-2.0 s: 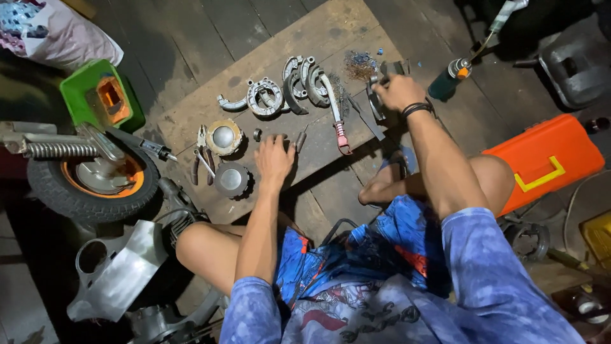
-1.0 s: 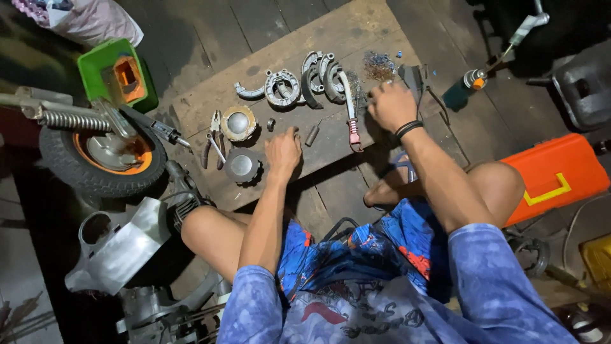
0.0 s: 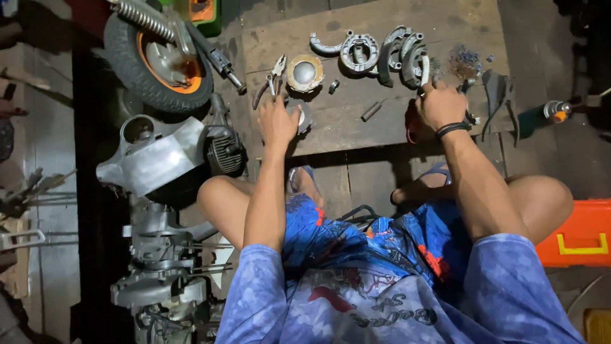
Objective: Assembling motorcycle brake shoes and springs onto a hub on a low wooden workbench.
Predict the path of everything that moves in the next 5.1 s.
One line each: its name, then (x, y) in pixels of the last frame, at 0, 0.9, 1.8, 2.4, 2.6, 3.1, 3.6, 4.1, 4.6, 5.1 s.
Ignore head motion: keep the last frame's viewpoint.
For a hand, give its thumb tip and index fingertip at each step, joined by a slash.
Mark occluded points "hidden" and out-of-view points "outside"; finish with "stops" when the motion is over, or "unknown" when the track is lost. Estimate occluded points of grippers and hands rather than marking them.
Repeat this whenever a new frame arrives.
silver brake shoe with dark lining: (471, 117) (471, 117) (471, 117) (471, 117) (471, 117) (471, 117) (471, 117) (471, 117) (476, 102) (451, 73)
left hand: (298, 107)/(283, 98) (306, 130)/(281, 101) (305, 132)/(273, 109) (288, 109)/(282, 103) (293, 102)/(287, 97) (346, 98)/(349, 82) (453, 89)/(453, 83) (464, 91)/(457, 89) (456, 87)/(452, 76) (456, 79)/(449, 67)
right hand: (421, 99)/(427, 90) (394, 115)/(398, 108) (396, 123)/(396, 106) (432, 99)/(441, 98) (467, 92)/(470, 85) (512, 119)/(520, 120) (537, 131)/(543, 122) (486, 141)/(500, 134) (491, 123)/(493, 122) (495, 91)/(493, 89)

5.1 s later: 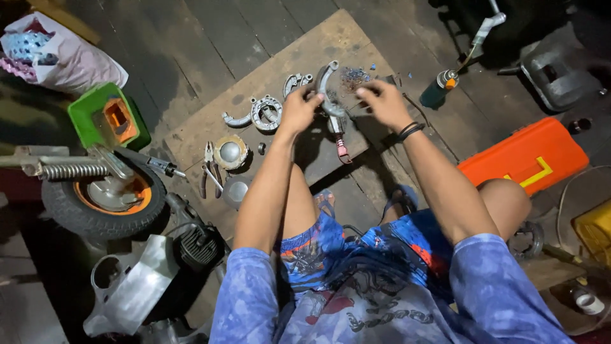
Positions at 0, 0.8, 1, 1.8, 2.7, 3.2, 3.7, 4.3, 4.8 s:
silver brake shoe with dark lining: (323, 90) (295, 101) (294, 100) (288, 99) (280, 104) (275, 105) (276, 109) (283, 110) (283, 100)
worn grey brake shoe: (311, 98) (311, 98) (311, 98) (311, 98) (311, 98) (311, 98) (324, 89) (349, 96) (353, 98)
knife with red handle: (339, 137) (339, 137) (339, 137) (338, 125) (330, 128) stops
left hand: (322, 97)/(315, 88) (294, 111)/(286, 104) (292, 111)/(283, 104) (285, 105)/(281, 102) (280, 109)/(271, 106) (279, 113)/(267, 111) (277, 116)/(266, 114) (280, 117)/(273, 110) (285, 114)/(273, 107)
right hand: (358, 91)/(359, 88) (347, 122)/(356, 115) (346, 121)/(355, 114) (347, 119)/(357, 111) (362, 115)/(373, 105) (330, 114)/(334, 107) (333, 108)/(340, 103) (361, 111)/(366, 106) (366, 115)/(372, 110)

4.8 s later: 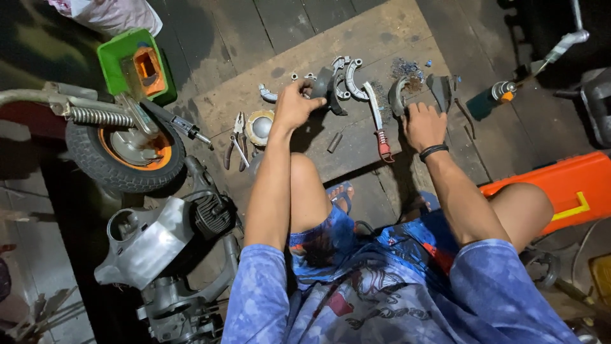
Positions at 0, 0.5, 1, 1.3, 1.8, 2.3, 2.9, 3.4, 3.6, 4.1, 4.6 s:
silver brake shoe with dark lining: (322, 86) (322, 87) (320, 90) (320, 87) (323, 95) (332, 93) (333, 85) (335, 84) stops
silver brake shoe: (337, 69) (337, 76) (338, 83) (338, 87) (362, 86) (360, 82) (366, 72) (364, 77) (362, 76) (368, 73) (399, 111)
left hand: (324, 103)/(313, 93) (320, 90)/(318, 83) (316, 94)/(315, 87) (315, 89)/(313, 82) (319, 94)/(317, 87) (333, 88)/(336, 70) (331, 81)/(327, 66) (331, 80)/(327, 62) (329, 83)/(329, 58) (328, 84)/(329, 61) (333, 86)/(337, 60)
right hand: (406, 117)/(413, 113) (345, 116)/(346, 103) (341, 114)/(343, 101) (341, 99)/(347, 90) (404, 73)/(385, 91) (403, 73)/(382, 91) (382, 109)/(378, 101) (388, 110)/(386, 104) (383, 115)/(386, 106) (401, 103)/(402, 90) (403, 73)/(415, 59)

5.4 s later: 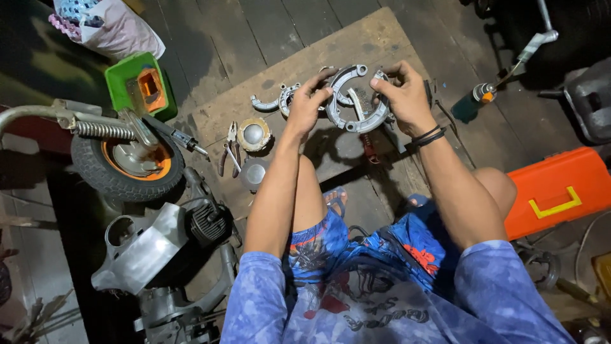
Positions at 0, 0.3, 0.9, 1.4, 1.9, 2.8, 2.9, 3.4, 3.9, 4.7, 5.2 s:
silver brake shoe with dark lining: (333, 94) (335, 93) (338, 94) (339, 90) (344, 78) (361, 76) (351, 90) (334, 131) (331, 138) (322, 121) (319, 119)
silver brake shoe: (379, 114) (379, 115) (380, 117) (379, 116) (380, 108) (389, 117) (390, 125) (384, 129) (375, 133) (350, 84) (349, 82)
left hand: (334, 93)/(337, 70) (335, 95)/(339, 72) (334, 93)/(338, 76) (335, 91)/(337, 73) (350, 116)/(339, 76) (346, 115)/(352, 79) (349, 105)/(344, 81) (345, 98)/(345, 92) (344, 100)/(343, 100) (322, 81)/(321, 83) (317, 78)/(315, 77)
right hand: (370, 82)/(380, 76) (369, 84)/(380, 79) (371, 77)/(375, 80) (371, 74)/(374, 80) (387, 67)/(385, 70) (388, 79)/(391, 90) (385, 88)/(386, 90) (368, 93)/(368, 77) (355, 97)/(361, 95) (357, 101)/(358, 96) (347, 119)/(359, 96)

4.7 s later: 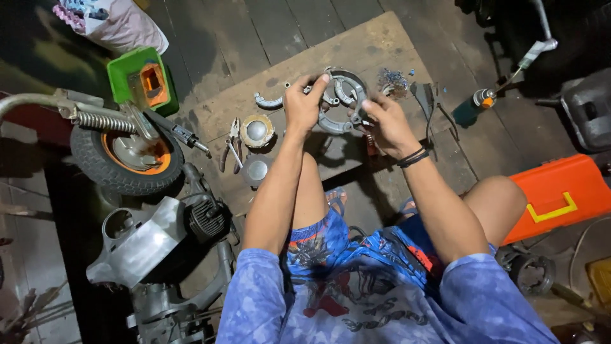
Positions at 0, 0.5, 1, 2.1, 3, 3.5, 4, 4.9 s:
silver brake shoe with dark lining: (325, 118) (321, 119) (322, 118) (336, 145) (289, 189) (274, 167) (295, 102) (249, 120)
silver brake shoe: (354, 82) (352, 81) (351, 76) (324, 126) (300, 133) (294, 119) (304, 85) (262, 110)
left hand: (326, 79)/(325, 80) (321, 75)/(319, 75) (314, 71)/(312, 70) (316, 74)/(327, 79) (282, 91)/(281, 85) (278, 100)/(255, 90) (229, 134)/(217, 140) (217, 141)/(215, 142)
right hand: (360, 99)/(361, 95) (349, 118)/(362, 95) (352, 107)/(353, 106) (365, 144)/(348, 106) (311, 145)/(308, 124) (313, 127)/(315, 112) (325, 101)/(330, 91) (282, 115)/(283, 102)

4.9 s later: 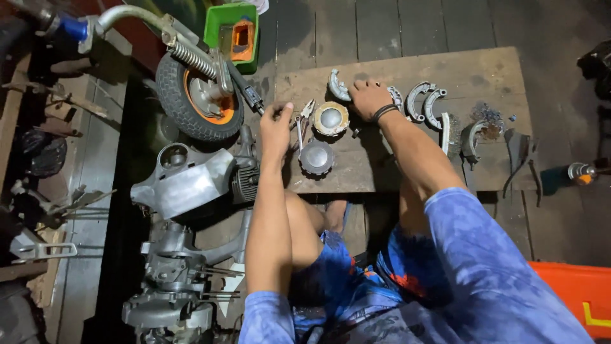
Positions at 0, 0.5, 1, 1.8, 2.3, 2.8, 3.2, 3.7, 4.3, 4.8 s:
ring-shaped brake shoe pair: (391, 99) (391, 99) (376, 100) (353, 80) (347, 86) stops
bare aluminium brake shoe: (429, 108) (429, 108) (429, 108) (429, 108) (429, 108) (429, 108) (429, 108) (429, 108) (435, 78) (425, 82)
left hand: (291, 105)/(286, 106) (297, 100)/(282, 102) (306, 96)/(299, 96) (311, 100)/(305, 100) (313, 98)/(304, 98) (314, 98)/(307, 97) (317, 99)/(310, 99) stops
right hand: (352, 106)/(357, 94) (365, 93)/(372, 75) (383, 109)/(384, 106) (359, 95)/(366, 87) (369, 93)/(374, 86) (389, 114)/(396, 110) (387, 108)/(395, 105) (406, 107)/(417, 95) (419, 95)/(420, 92) (401, 109)/(410, 81)

